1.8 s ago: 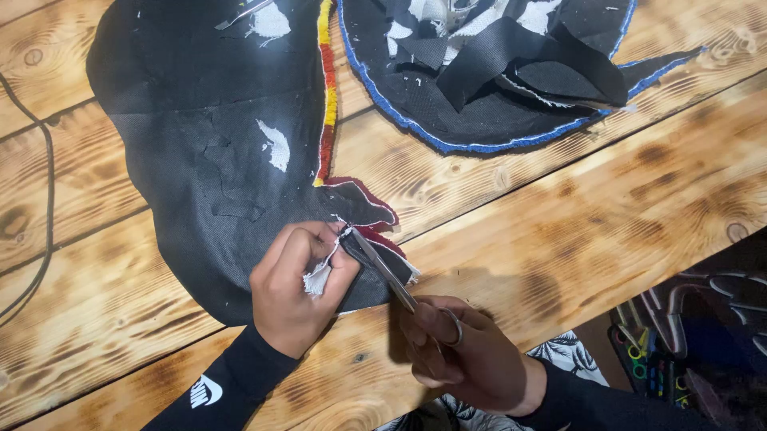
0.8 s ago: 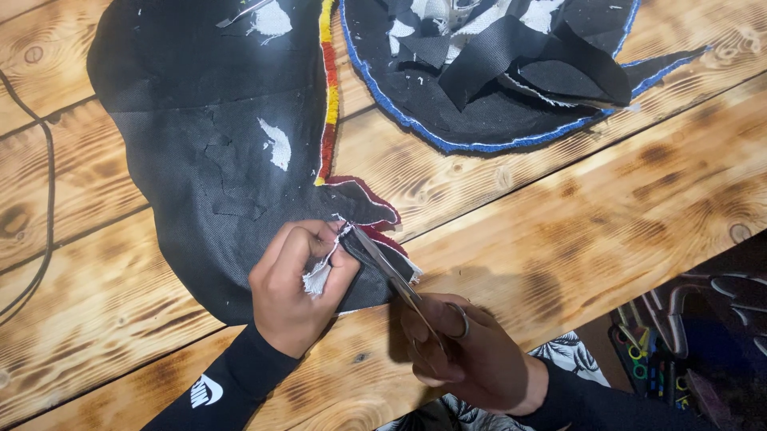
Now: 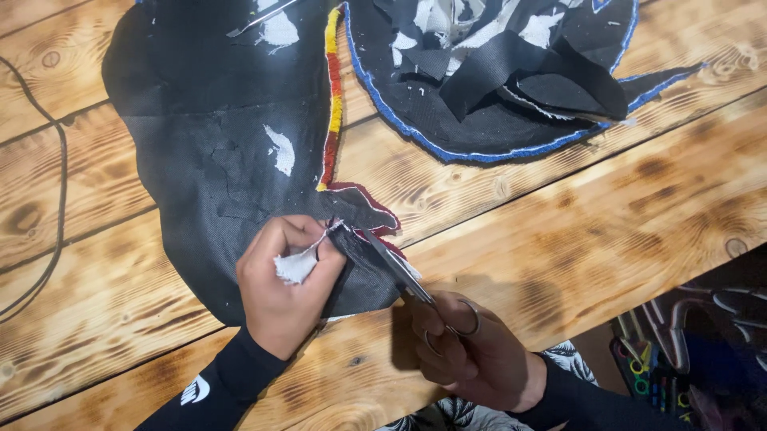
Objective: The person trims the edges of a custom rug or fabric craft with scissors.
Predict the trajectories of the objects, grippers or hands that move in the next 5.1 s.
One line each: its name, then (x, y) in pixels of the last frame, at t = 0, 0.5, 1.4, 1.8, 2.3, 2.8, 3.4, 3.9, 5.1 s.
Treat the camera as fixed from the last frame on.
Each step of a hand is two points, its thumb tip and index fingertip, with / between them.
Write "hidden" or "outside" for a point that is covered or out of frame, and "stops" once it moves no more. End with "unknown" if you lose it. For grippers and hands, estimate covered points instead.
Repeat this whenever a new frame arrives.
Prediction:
metal scissors: (416, 289) (428, 281) (432, 294) (419, 298) (409, 301) (403, 293) (397, 262) (404, 258) (402, 275)
black-backed tufted rug with colored edges: (306, 114) (280, 109) (277, 110) (275, 111) (272, 112) (271, 112) (263, 107) stops
white fabric scrap: (295, 266) (215, 129) stops
left hand: (330, 241)/(308, 247) (237, 128)/(202, 96) (341, 252)/(335, 242) (338, 240)/(333, 234) (332, 266)/(333, 248) (323, 247)/(317, 239) (318, 243)/(313, 234) (314, 258)/(317, 237) (308, 246)/(310, 234)
right hand: (458, 299)/(438, 329) (429, 311)/(443, 329) (452, 363)/(480, 337) (440, 361)/(473, 336) (427, 363)/(457, 331) (436, 341)/(460, 315) (458, 316)/(462, 293) (436, 300)/(454, 277) (435, 326)/(454, 297)

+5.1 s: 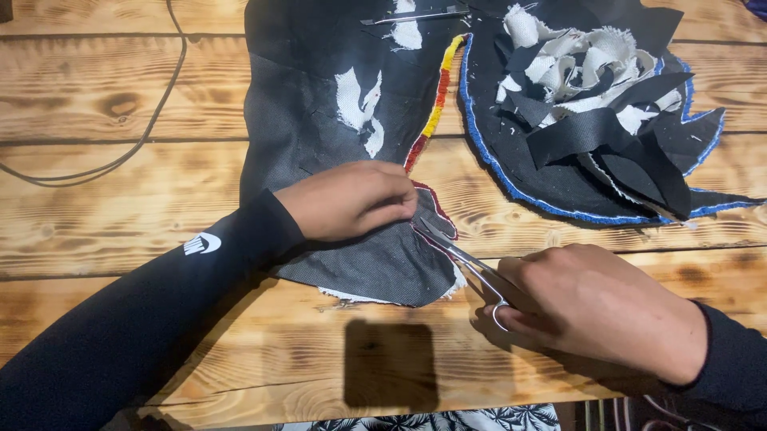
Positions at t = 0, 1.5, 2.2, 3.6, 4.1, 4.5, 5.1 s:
metal scissors: (477, 268) (473, 249) (481, 257) (490, 252) (494, 250) (491, 256) (485, 248)
black-backed tufted rug with colored edges: (415, 93) (416, 91) (410, 92) (402, 97) (399, 96) stops
left hand: (408, 215)/(408, 208) (398, 221)/(406, 199) (406, 220)/(408, 211) (348, 148)/(345, 146) (407, 273)/(407, 250) (413, 286)/(412, 253) (431, 302)/(414, 240)
right hand: (499, 320)/(519, 301) (504, 293)/(524, 276) (515, 309)/(523, 280) (507, 309)/(534, 288) (515, 308)/(543, 288) (511, 311)/(543, 290) (512, 304)/(518, 271)

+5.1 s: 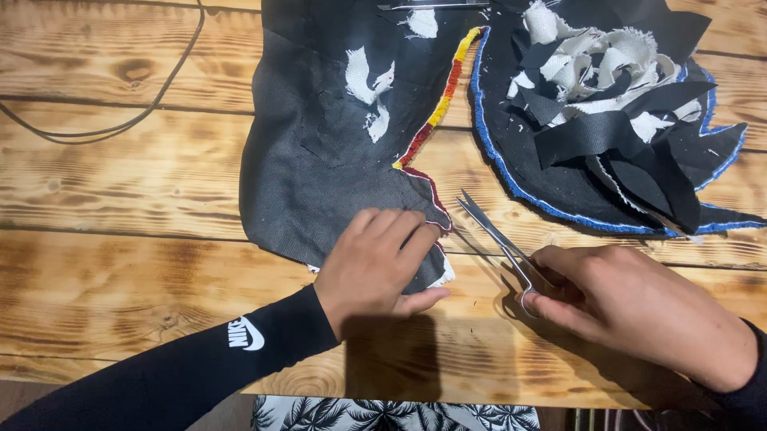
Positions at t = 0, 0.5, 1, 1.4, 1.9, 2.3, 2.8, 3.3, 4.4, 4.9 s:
metal scissors: (505, 245) (494, 239) (472, 215) (464, 223) (458, 225) (452, 223) (433, 229) (434, 232) outside outside
black-backed tufted rug with colored edges: (424, 80) (423, 81) (416, 90) (407, 88) (401, 89) (397, 90) (381, 93) (386, 91) (411, 57) (436, 71)
left hand: (446, 296)/(433, 231) (434, 273)/(434, 244) (386, 259)/(389, 264) (396, 266)/(395, 253) (392, 261)/(385, 257) (383, 255)/(380, 261) (373, 268)/(368, 273) (374, 263)/(373, 270) (420, 261)/(410, 226) (384, 257)/(383, 200)
right hand: (529, 303)/(536, 271) (517, 291)/(533, 267) (502, 255)/(504, 212) (517, 246)/(485, 205) (509, 244)/(473, 211) (509, 232)/(472, 209) (483, 235)/(457, 229) (478, 241)/(459, 231) outside (614, 12)/(620, 20)

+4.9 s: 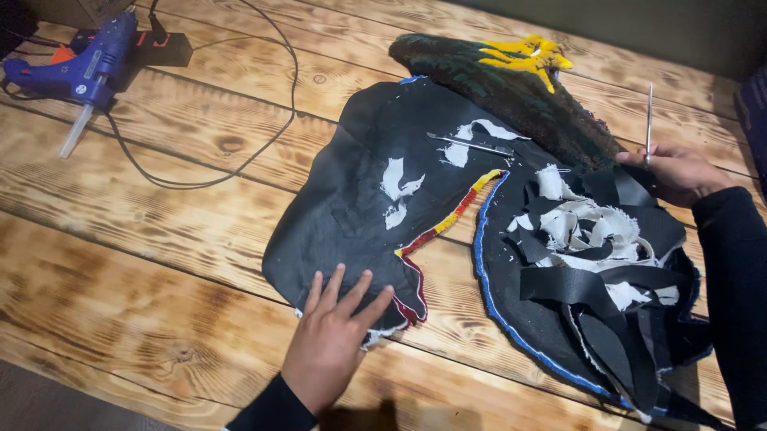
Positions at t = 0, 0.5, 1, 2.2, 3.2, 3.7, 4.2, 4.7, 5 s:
metal scissors: (648, 129) (678, 111) (430, 257) (400, 273) (391, 278) stops
black-backed tufted rug with colored edges: (455, 186) (449, 170) (443, 178) (423, 180) stops
left hand: (381, 334)/(391, 281) (368, 305)/(359, 251) (353, 286)/(348, 283) (342, 295)/(337, 291) (339, 295)/(331, 286) (338, 294)/(331, 284) (336, 293)/(329, 279) (338, 295)/(326, 274) (338, 295)/(326, 273)
right hand: (623, 158)/(628, 165) (648, 159)/(682, 162) (455, 297)/(455, 261) (427, 289)/(415, 267) (435, 286)/(416, 266) (428, 303)/(414, 288) (417, 313)/(417, 287) stops

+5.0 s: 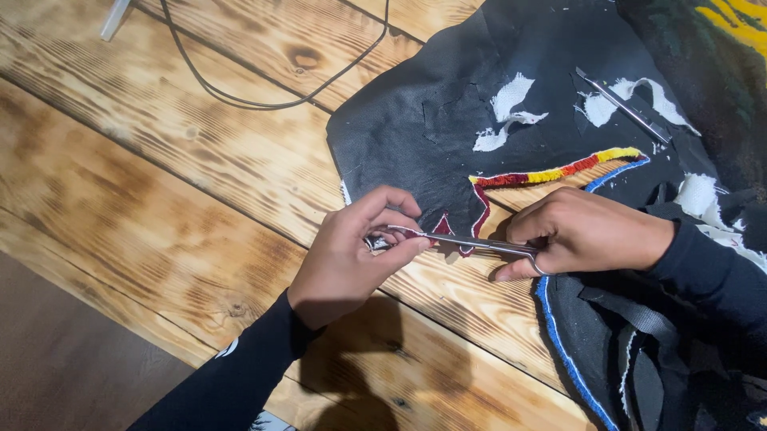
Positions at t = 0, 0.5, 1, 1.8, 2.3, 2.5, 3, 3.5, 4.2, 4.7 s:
left hand: (426, 245)/(416, 217) (427, 235)/(421, 204) (426, 236)/(423, 193) (426, 238)/(424, 194) (425, 238)/(422, 196) (426, 236)/(423, 195) (428, 234)/(425, 192) (432, 241)/(422, 196) (422, 229)/(425, 191) (420, 233)/(426, 190)
right hand: (502, 290)/(508, 263) (498, 283)/(499, 263) (499, 291)/(517, 266) (500, 296)/(512, 271) (492, 278)/(514, 257) (497, 289)/(522, 264) (498, 287)/(521, 263) (502, 282)/(535, 266) (501, 285)/(543, 267) (503, 273)/(539, 257)

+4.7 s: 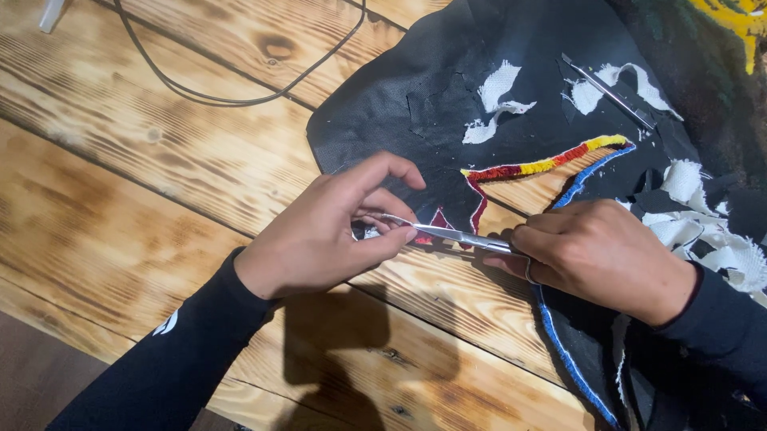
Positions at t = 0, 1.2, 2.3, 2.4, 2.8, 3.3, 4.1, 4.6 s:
metal scissors: (473, 241) (476, 246) (474, 249) (473, 248) (477, 252) (481, 251) (484, 251) (489, 253)
black-backed tufted rug with colored edges: (557, 126) (555, 127) (549, 126) stops
right hand: (496, 274)/(532, 256) (492, 295)/(532, 272) (492, 293)/(512, 275) (491, 294)/(513, 277) (492, 305)/(499, 277) (494, 299)/(509, 272) (513, 304)/(523, 273) (517, 318)/(530, 288)

